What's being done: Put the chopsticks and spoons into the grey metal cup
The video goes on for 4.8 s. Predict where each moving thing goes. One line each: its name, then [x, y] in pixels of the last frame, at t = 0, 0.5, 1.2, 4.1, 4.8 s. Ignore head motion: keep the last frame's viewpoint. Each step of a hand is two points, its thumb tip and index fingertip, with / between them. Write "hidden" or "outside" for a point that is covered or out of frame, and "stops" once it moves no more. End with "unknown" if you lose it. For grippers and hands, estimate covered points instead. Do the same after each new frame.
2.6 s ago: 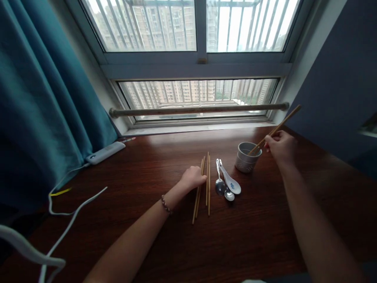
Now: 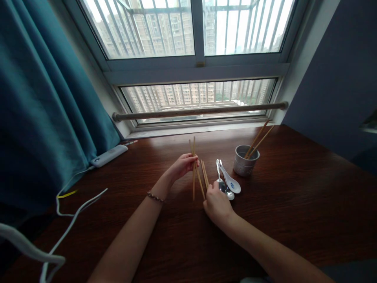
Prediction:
pair of wooden chopsticks: [195, 168] [228, 116] [244, 131] hidden hidden
pair of wooden chopsticks: [206, 180] [206, 179] hidden hidden [266, 142]
left hand: [198, 159]/[198, 160] [232, 116]/[232, 118] [245, 139]/[246, 140] [204, 173]/[210, 186] [206, 174]/[209, 186]

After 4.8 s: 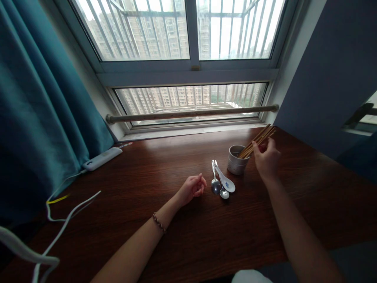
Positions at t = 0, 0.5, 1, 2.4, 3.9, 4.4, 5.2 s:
white ceramic spoon: [226, 181] [225, 183] [225, 180] [239, 153] hidden hidden hidden
short metal spoon: [215, 179] [215, 179] [215, 179] [211, 178] [232, 143] [232, 147] [232, 147]
long metal spoon: [221, 185] [221, 185] [221, 185] [221, 185] [222, 192] [222, 191] [225, 170]
left hand: [202, 174]/[205, 186] [204, 176]/[205, 185] [211, 168]/[208, 171] [213, 170]/[212, 169] [232, 142]/[232, 143] [231, 143]/[231, 144] [203, 126]/[202, 126]
right hand: [255, 142]/[263, 139] [217, 171]/[220, 171] [221, 172]/[224, 174] [237, 155]/[240, 160] [216, 180]/[215, 178] [219, 178]/[219, 176] [224, 172]/[225, 172]

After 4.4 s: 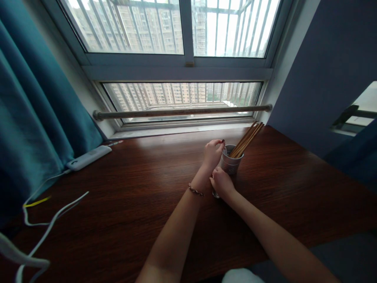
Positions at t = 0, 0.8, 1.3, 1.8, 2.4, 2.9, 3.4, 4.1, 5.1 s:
long metal spoon: [215, 190] [218, 170] [261, 139] [242, 142] [241, 143] [251, 149] stops
left hand: [225, 142]/[225, 143] [196, 125]/[195, 125] [207, 160]/[200, 162] stops
right hand: [212, 178]/[213, 176] [218, 172]/[218, 171] [252, 144]/[251, 143] [239, 151]/[239, 150] [238, 152]/[239, 151] [245, 146]/[249, 152] [256, 146]/[265, 146] [194, 171]/[195, 186] [188, 181]/[190, 193]

